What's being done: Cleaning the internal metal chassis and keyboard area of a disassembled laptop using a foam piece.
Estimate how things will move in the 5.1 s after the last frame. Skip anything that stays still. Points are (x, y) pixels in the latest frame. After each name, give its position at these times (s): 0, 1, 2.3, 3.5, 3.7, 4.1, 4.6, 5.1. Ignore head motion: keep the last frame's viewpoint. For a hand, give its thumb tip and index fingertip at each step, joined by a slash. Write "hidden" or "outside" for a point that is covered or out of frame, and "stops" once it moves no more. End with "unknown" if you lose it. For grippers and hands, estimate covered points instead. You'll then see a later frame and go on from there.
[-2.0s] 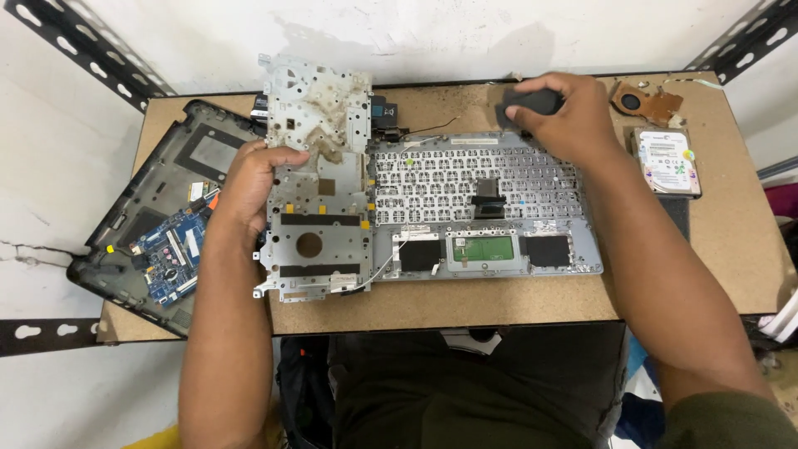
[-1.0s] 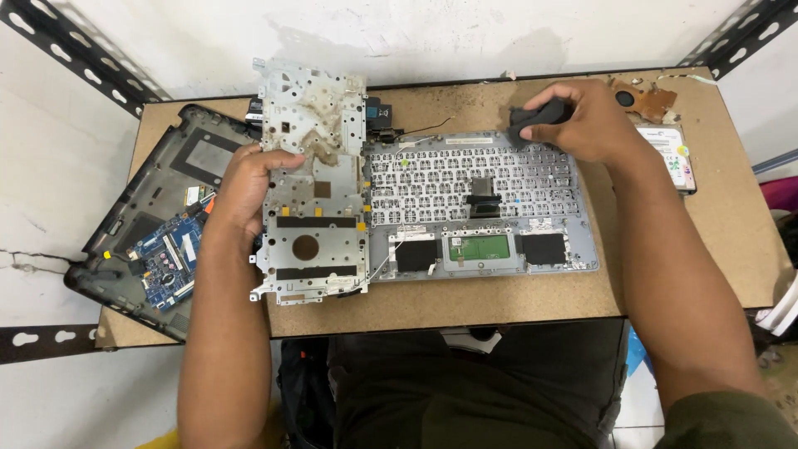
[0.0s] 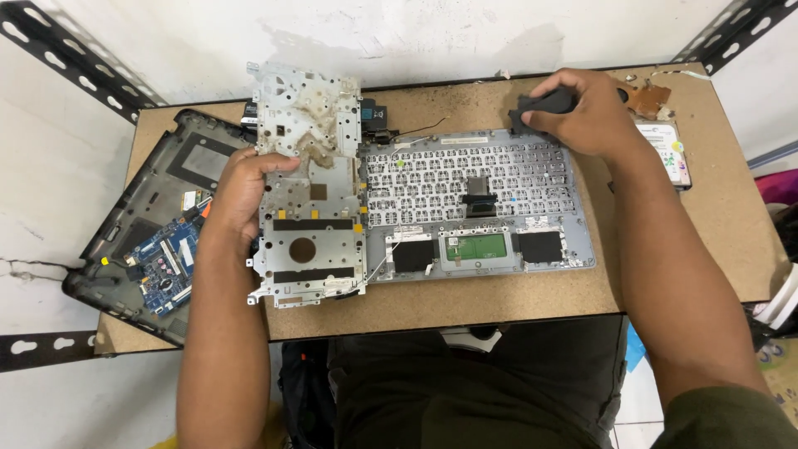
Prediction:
dark gray foam piece: (541, 109) (566, 107) (589, 84) (491, 117) (488, 115) (487, 110) (458, 121) (413, 120)
perforated silver metal plate: (309, 182) (311, 184) (312, 183) (308, 181) (296, 173) (249, 140) (232, 130) (232, 132)
left hand: (302, 163)/(261, 150) (301, 163)/(293, 162) (302, 164)/(297, 166) (297, 163)/(284, 158) (277, 150)/(281, 149) (220, 132)/(213, 128) (196, 132)/(197, 123) (194, 132)/(193, 126)
right hand: (525, 119)/(533, 105) (550, 125)/(553, 107) (590, 103)/(607, 85) (486, 131)/(492, 117) (488, 126)/(490, 109) (490, 120)/(489, 110) (465, 150)/(462, 127) (415, 137)/(416, 125)

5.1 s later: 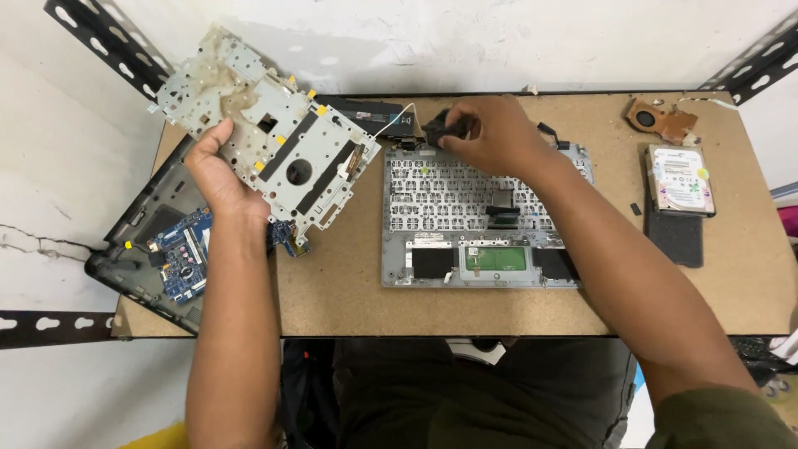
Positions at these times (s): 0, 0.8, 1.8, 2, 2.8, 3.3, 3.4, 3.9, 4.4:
dark gray foam piece: (445, 128) (449, 138) (449, 146) (411, 148) (417, 142) (439, 138) (448, 136) (386, 259) (371, 250)
right hand: (446, 146)/(447, 134) (449, 154)/(451, 145) (447, 159)/(447, 154) (421, 164)/(416, 154) (428, 154)/(424, 148) (445, 146)/(445, 141) (452, 141)/(452, 139) (390, 259)/(390, 256) (382, 250)/(382, 249)

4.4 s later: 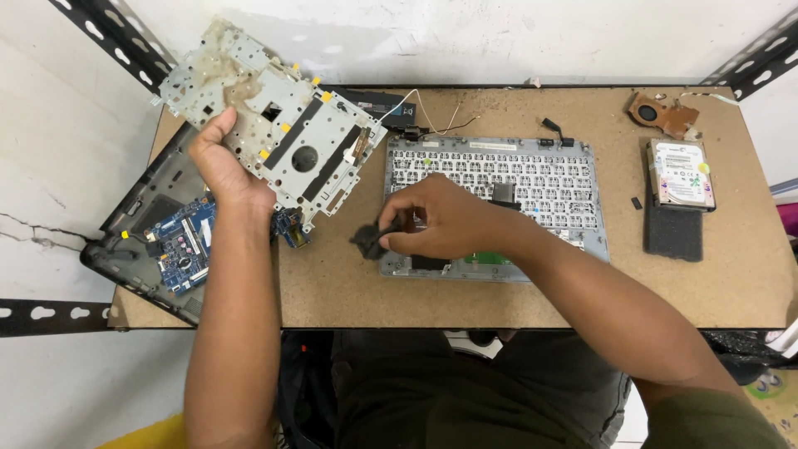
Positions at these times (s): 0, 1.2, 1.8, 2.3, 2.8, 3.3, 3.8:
dark gray foam piece: (373, 241) (466, 212) (465, 217) (473, 200) (467, 220) (461, 198) (448, 229)
left hand: (230, 115)/(228, 112) (231, 118)/(229, 114) (238, 117)/(238, 112) stops
right hand: (383, 241)/(383, 240) (478, 224)/(473, 219) (472, 225)/(469, 219) (479, 206)/(483, 205) (475, 222)/(480, 223) (457, 215)/(463, 208) (452, 238)/(454, 232)

